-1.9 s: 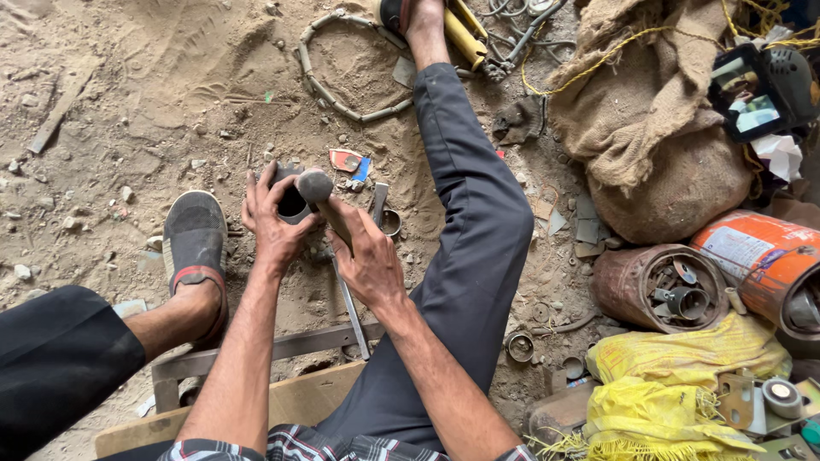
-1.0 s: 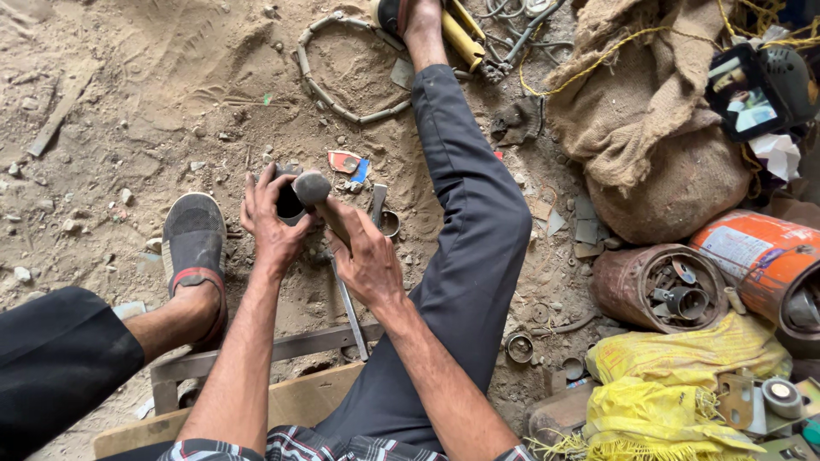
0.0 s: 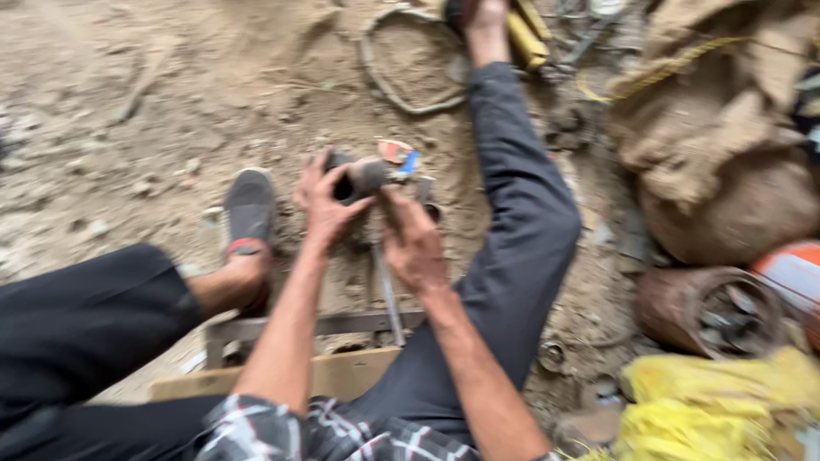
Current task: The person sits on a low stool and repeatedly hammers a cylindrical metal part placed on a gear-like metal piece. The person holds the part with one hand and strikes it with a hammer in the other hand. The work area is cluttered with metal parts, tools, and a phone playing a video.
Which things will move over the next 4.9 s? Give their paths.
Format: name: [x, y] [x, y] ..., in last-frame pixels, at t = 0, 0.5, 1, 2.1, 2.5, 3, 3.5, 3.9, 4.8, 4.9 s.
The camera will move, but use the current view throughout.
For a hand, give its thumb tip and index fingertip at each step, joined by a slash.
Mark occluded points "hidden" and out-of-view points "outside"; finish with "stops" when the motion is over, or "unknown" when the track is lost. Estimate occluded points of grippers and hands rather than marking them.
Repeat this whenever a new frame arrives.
wooden-handled hammer: [379, 195] [381, 196] [379, 192] [382, 197] [392, 191] [378, 199] [378, 203] [384, 211] [398, 229] [391, 220]
cylindrical metal ring: [345, 186] [348, 187] [344, 185] [346, 184] [341, 178] [356, 106] [349, 155] [340, 208] [343, 383] [332, 374]
left hand: [377, 203]/[354, 166] [386, 206]/[362, 171] [375, 210]/[355, 166] [379, 206]/[356, 167] [365, 190]/[335, 160] [381, 128]/[343, 74] [396, 122]/[351, 66] [340, 206]/[343, 184] [375, 386]/[364, 337] [381, 375]/[369, 328]
right hand: [387, 222]/[385, 186] [379, 221]/[385, 185] [383, 221]/[386, 183] [378, 220]/[386, 187] [384, 216]/[398, 184] [385, 227]/[384, 197] [383, 233]/[386, 198] [361, 267]/[384, 228] [387, 271]/[420, 240] [377, 266]/[407, 235]

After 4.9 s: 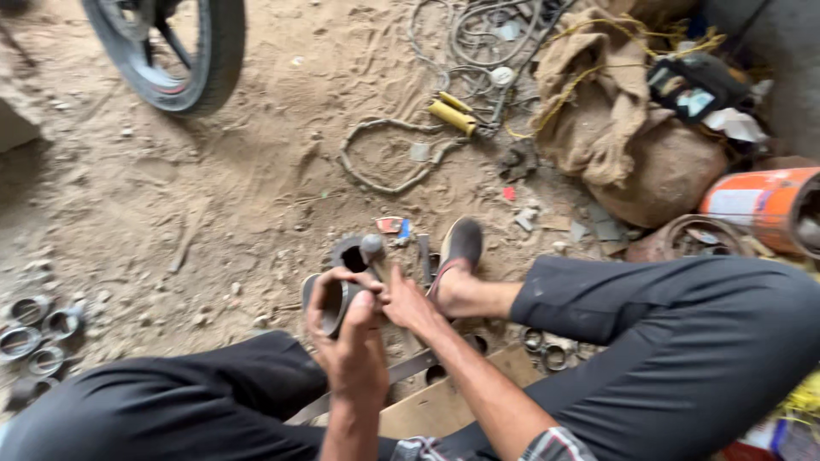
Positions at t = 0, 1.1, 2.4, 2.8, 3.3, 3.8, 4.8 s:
wooden-handled hammer: [378, 260] [353, 256] [388, 263] stops
cylindrical metal ring: [336, 306] [334, 275] hidden hidden hidden hidden hidden
left hand: [365, 296]/[351, 275] [352, 286]/[331, 261] [376, 278]/[382, 233] [366, 293]/[381, 244] stops
right hand: [378, 299]/[395, 269] [368, 276]/[377, 261] [407, 284]/[407, 263] stops

